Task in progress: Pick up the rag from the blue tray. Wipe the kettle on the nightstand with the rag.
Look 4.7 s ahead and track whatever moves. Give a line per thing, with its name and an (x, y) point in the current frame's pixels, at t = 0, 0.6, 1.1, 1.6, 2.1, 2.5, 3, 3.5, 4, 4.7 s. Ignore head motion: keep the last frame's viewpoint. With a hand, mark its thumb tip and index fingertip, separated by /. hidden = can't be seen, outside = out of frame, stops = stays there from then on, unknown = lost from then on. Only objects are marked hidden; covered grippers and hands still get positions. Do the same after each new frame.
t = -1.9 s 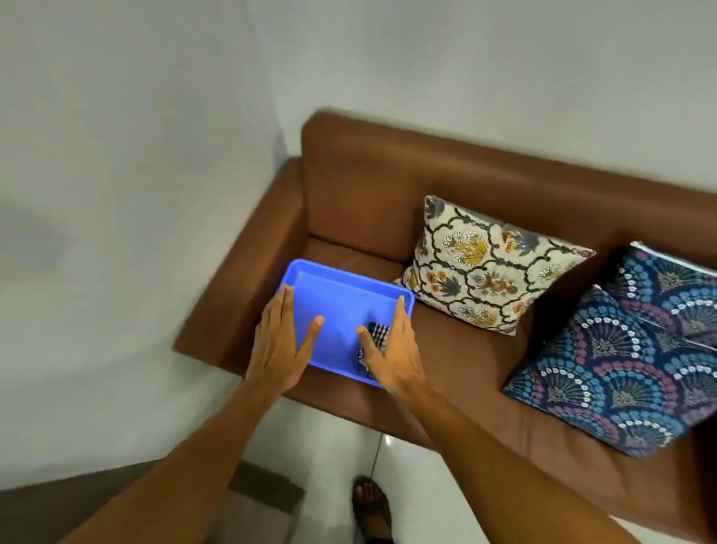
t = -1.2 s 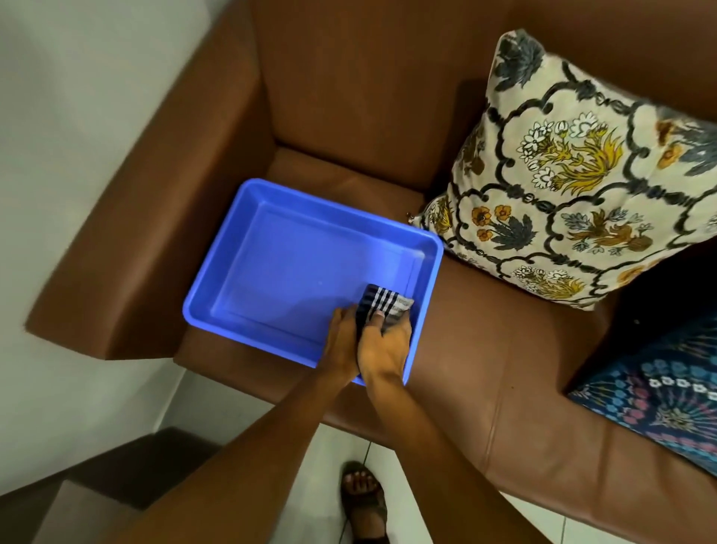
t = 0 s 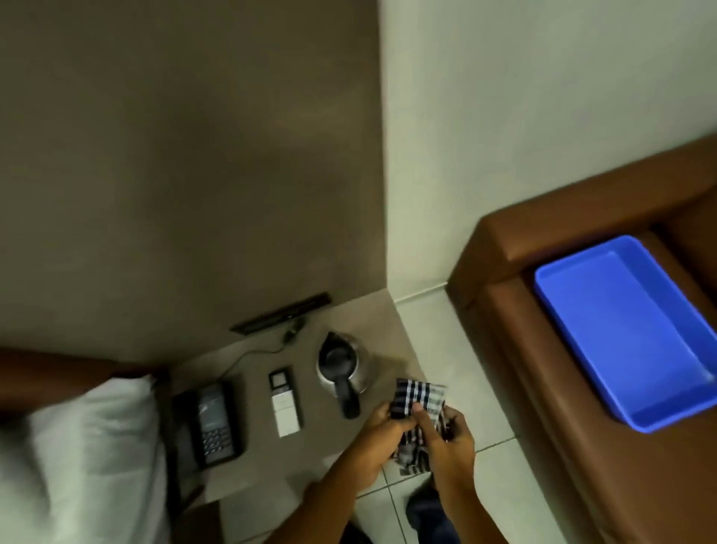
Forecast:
black and white checkered rag: (418, 422) (265, 435) (251, 407) (222, 364) (228, 377) (213, 358) (210, 328) (244, 371) (247, 391) (244, 424)
steel kettle with black handle: (342, 367) (341, 368) (333, 380) (313, 373) (290, 339) (300, 345) (305, 360) (322, 345) (320, 350) (344, 360)
left hand: (417, 416)/(417, 405) (262, 434)/(260, 423) (252, 414)/(255, 403) (248, 385)/(245, 350) (239, 397)/(259, 365) (222, 377)/(222, 341) (214, 341)/(231, 311) (263, 397)/(272, 364) (267, 423)/(262, 388) (236, 452)/(235, 423)
right hand: (417, 409)/(428, 408) (326, 398)/(349, 397) (332, 387)/(334, 400) (319, 371)/(314, 410) (305, 337)/(295, 349) (322, 340)/(317, 384) (323, 358)/(324, 402) (346, 350)/(346, 397) (347, 348)/(343, 387) (346, 374)/(349, 391)

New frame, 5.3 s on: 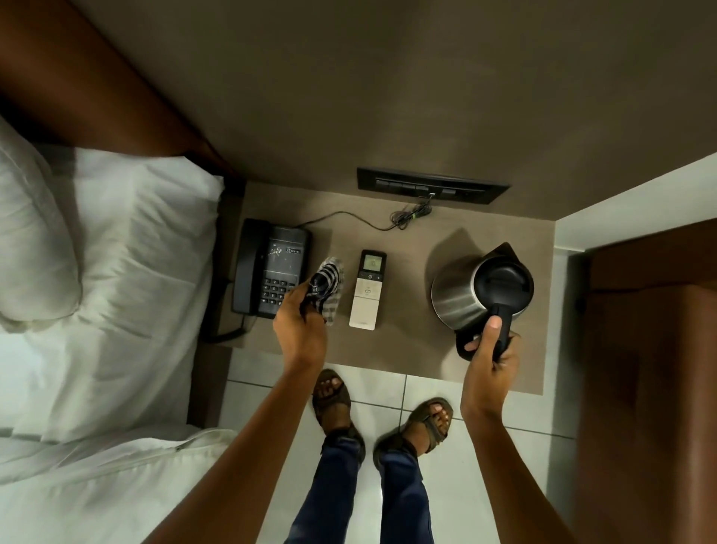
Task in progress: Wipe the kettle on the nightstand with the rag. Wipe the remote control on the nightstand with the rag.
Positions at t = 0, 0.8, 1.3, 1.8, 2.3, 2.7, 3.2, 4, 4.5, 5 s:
black and white checkered rag: (324, 289) (330, 293) (326, 262) (321, 254) (357, 271) (371, 233) (372, 244) (356, 299) (367, 239) (342, 336)
left hand: (306, 313)/(308, 283) (318, 296)/(316, 273) (317, 259)/(314, 248) (311, 255)/(310, 236) (357, 300)/(375, 277) (364, 256)/(375, 232) (366, 271)/(385, 246) (361, 328)/(380, 308) (371, 267)/(389, 243) (357, 360)/(370, 351)
right hand: (499, 323)/(487, 333) (380, 343)/(393, 336) (340, 296)/(384, 282) (347, 299)/(368, 276) (377, 287)/(356, 276) (388, 287)/(360, 278) (383, 290)/(356, 278) (391, 283)/(351, 288) (386, 280)/(362, 267) (392, 282)/(357, 286)

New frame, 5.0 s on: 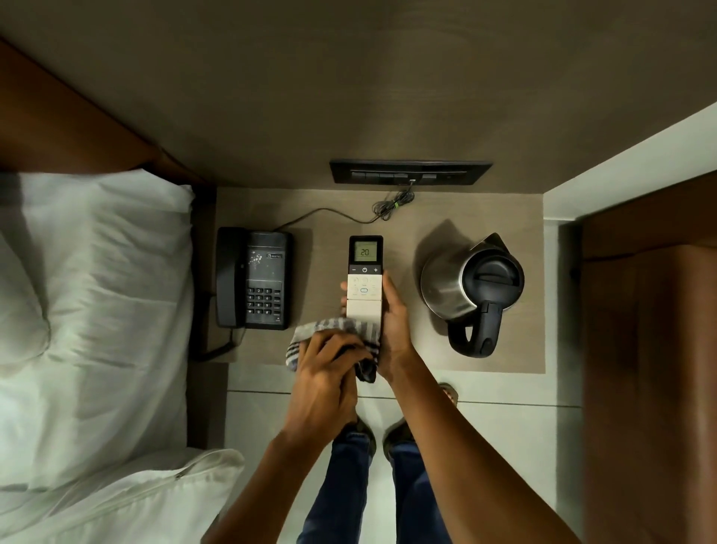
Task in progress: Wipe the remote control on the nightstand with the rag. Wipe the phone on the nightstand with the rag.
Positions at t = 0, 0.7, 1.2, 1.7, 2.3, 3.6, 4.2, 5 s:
black and white checkered rag: (333, 343) (330, 333) (323, 311) (316, 312) (253, 228) (253, 248) (254, 236) (256, 237)
left hand: (352, 366)/(364, 355) (324, 338)/(334, 322) (315, 318)/(327, 298) (305, 321)/(316, 302) (248, 252)/(248, 224) (261, 265)/(270, 246) (252, 260)/(261, 239) (250, 254)/(261, 235)
right hand: (381, 278)/(345, 286) (364, 281)/(360, 282) (358, 291)/(372, 285) (358, 294)/(378, 288) (283, 270)/(272, 272) (284, 283)/(292, 264) stops

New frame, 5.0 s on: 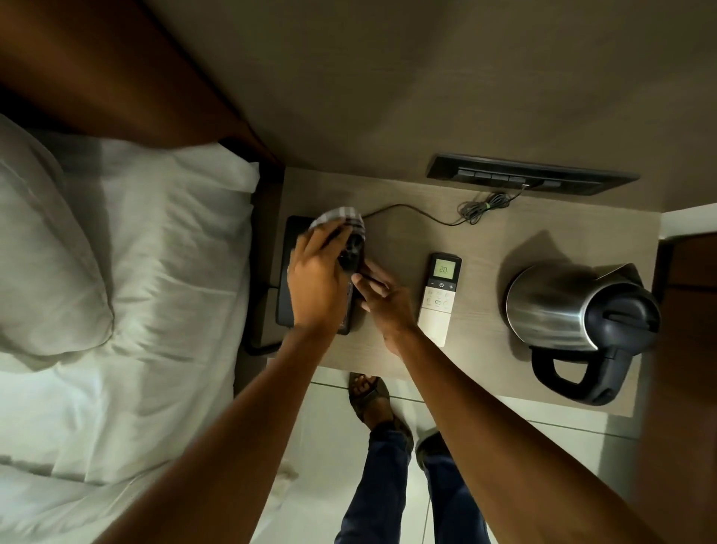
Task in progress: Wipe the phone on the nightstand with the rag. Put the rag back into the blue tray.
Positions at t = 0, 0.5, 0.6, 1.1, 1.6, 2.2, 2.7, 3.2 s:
black and white checkered rag: (341, 234) (319, 329) (313, 372) (330, 351) (497, 300) outside outside outside
left hand: (334, 255)/(343, 231) (333, 355)/(343, 342) (332, 390)/(340, 383) (317, 371)/(338, 345) (471, 282)/(479, 247) outside outside outside
right hand: (353, 282)/(362, 262) (353, 280)/(363, 257) (352, 281)/(363, 258) (363, 283)/(368, 270) (541, 277)/(503, 269) outside outside outside

